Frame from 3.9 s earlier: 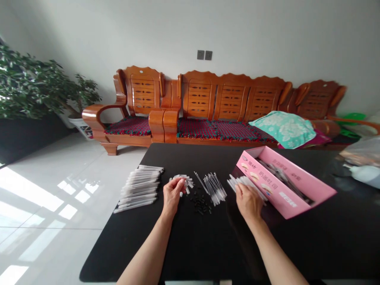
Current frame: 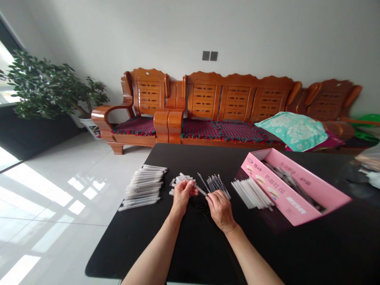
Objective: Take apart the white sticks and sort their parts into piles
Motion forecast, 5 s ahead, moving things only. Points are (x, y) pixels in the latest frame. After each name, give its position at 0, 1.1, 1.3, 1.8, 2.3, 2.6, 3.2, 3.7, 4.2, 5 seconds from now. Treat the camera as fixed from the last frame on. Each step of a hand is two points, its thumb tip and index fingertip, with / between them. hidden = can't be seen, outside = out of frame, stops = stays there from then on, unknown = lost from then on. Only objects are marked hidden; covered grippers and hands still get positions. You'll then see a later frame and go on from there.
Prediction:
white stick pen: (194, 185) (194, 185) (194, 185) (194, 185) (193, 185) (192, 184) (192, 184) (173, 177) (197, 187) (198, 191)
thin pen refill: hidden hidden hidden hidden hidden (207, 197) (207, 197) (223, 190) hidden hidden
left hand: (194, 181)/(195, 184) (194, 181)/(195, 184) (194, 181)/(195, 184) (195, 181)/(194, 184) (195, 181)/(194, 185) (192, 180)/(192, 183) (192, 180)/(193, 183) (177, 176)/(179, 177) (199, 187)/(201, 182) (192, 182)/(194, 184)
right hand: (209, 197)/(207, 201) (209, 197)/(207, 199) (207, 197)/(207, 198) (208, 197)/(207, 199) (208, 197)/(207, 200) (209, 197)/(208, 200) (207, 198)/(206, 199) (227, 192)/(226, 196) (208, 197)/(206, 196) (202, 196)/(202, 205)

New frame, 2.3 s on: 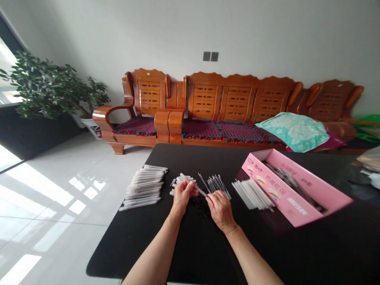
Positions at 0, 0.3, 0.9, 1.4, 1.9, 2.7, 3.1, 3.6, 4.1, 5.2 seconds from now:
white stick pen: (194, 185) (192, 184) (192, 184) (173, 177) (197, 187) (198, 192) (217, 191) (260, 192) hidden hidden
thin pen refill: hidden (207, 197) (208, 198) (223, 191) hidden hidden hidden hidden hidden hidden
left hand: (195, 182)/(195, 185) (193, 181)/(193, 184) (193, 181)/(194, 184) (177, 176)/(179, 177) (200, 187)/(202, 183) (192, 182)/(195, 185) (185, 179)/(189, 179) (187, 181)/(185, 182) (185, 182)/(185, 181) (160, 200)/(164, 198)
right hand: (208, 198)/(207, 200) (209, 198)/(208, 201) (208, 198)/(207, 199) (227, 192)/(226, 196) (209, 198)/(206, 196) (203, 196)/(202, 206) (219, 192)/(217, 194) (259, 191)/(260, 192) (235, 185)/(233, 186) (230, 189)/(230, 189)

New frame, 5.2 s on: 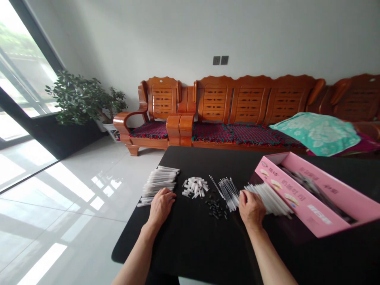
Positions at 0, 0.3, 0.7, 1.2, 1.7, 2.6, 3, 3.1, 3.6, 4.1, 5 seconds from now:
white stick pen: hidden hidden (163, 197) (210, 194) (214, 191) (206, 186) stops
left hand: (173, 199)/(177, 197) (175, 197)/(177, 197) (176, 196)/(179, 196) (221, 195)/(224, 195) (219, 194)/(222, 189) (205, 182)/(207, 184) stops
right hand: (242, 192)/(242, 193) (242, 192)/(241, 193) (242, 192)/(241, 193) (230, 196)/(227, 200) (230, 196)/(227, 201) (222, 198)/(218, 197) (221, 196)/(218, 199) stops

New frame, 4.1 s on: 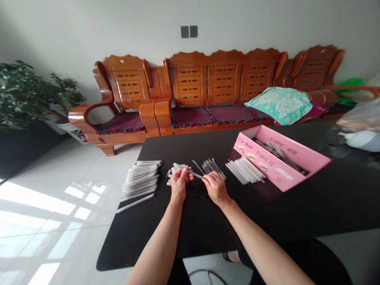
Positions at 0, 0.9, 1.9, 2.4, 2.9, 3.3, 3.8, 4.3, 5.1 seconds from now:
white stick pen: (188, 171) (188, 171) (187, 171) (183, 170) (180, 170) (159, 170) (196, 175) (198, 178) (209, 177)
thin pen refill: hidden hidden hidden (200, 177) (199, 177) (211, 172) hidden hidden hidden
small white pen cap: hidden hidden hidden hidden hidden hidden hidden (189, 172) (174, 169)
left hand: (187, 168)/(189, 169) (187, 168)/(189, 169) (186, 168)/(188, 169) (183, 167)/(184, 170) (181, 167)/(183, 170) (163, 166)/(165, 168) (192, 171)/(195, 170) (191, 171)/(193, 171) (174, 165)/(176, 166)
right hand: (204, 178)/(202, 180) (202, 179)/(202, 179) (203, 179)/(202, 181) (204, 179)/(203, 181) (202, 182)/(202, 180) (215, 174)/(213, 177) (205, 179)/(203, 175) (202, 180)/(202, 185) (212, 177)/(213, 181)

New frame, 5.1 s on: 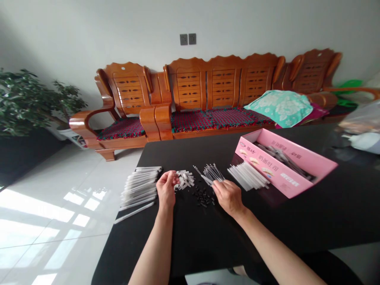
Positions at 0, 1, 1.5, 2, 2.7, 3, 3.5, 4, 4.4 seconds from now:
white stick pen: (134, 213) (134, 213) (134, 213) (139, 213) (187, 184) (192, 181) (187, 175) stops
left hand: (174, 171)/(176, 172) (183, 176)/(184, 175) (154, 196)/(157, 196) (153, 205)/(156, 204) (197, 180)/(200, 179) (198, 180)/(202, 178) (192, 174)/(195, 176) stops
right hand: (214, 183)/(214, 187) (224, 171)/(223, 172) (219, 174)/(218, 174) (221, 174)/(219, 174) (216, 176)/(214, 174) (205, 182)/(203, 181) (204, 184)/(202, 181) stops

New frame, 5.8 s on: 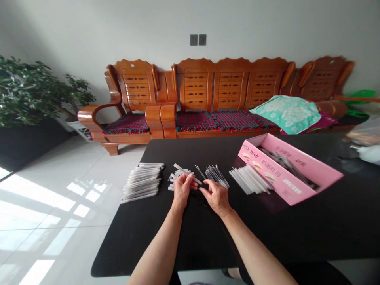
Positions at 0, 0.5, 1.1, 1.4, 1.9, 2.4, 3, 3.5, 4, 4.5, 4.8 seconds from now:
white stick pen: (189, 174) (189, 175) (177, 173) (180, 173) (185, 174) (183, 174) (184, 173) (168, 172) (194, 178) (194, 176) (197, 184)
thin pen refill: hidden hidden (202, 186) (201, 184) (201, 183) (203, 181) (203, 180) (216, 175) hidden hidden hidden
left hand: (194, 174)/(194, 177) (194, 174)/(195, 178) (183, 172)/(185, 175) (184, 172)/(186, 174) (194, 175)/(190, 175) (195, 177)/(188, 174) (195, 176)/(192, 176) (169, 169)/(172, 170) (199, 180)/(198, 179) (182, 170)/(184, 165) (184, 172)/(184, 171)
right hand: (202, 186)/(203, 184) (204, 186)/(203, 186) (205, 188)/(205, 189) (206, 186)/(204, 188) (205, 186)/(203, 185) (206, 186)/(204, 186) (206, 186)/(203, 182) (221, 181)/(220, 184) (210, 184)/(208, 182) (207, 186)/(205, 190) (204, 188)/(204, 190)

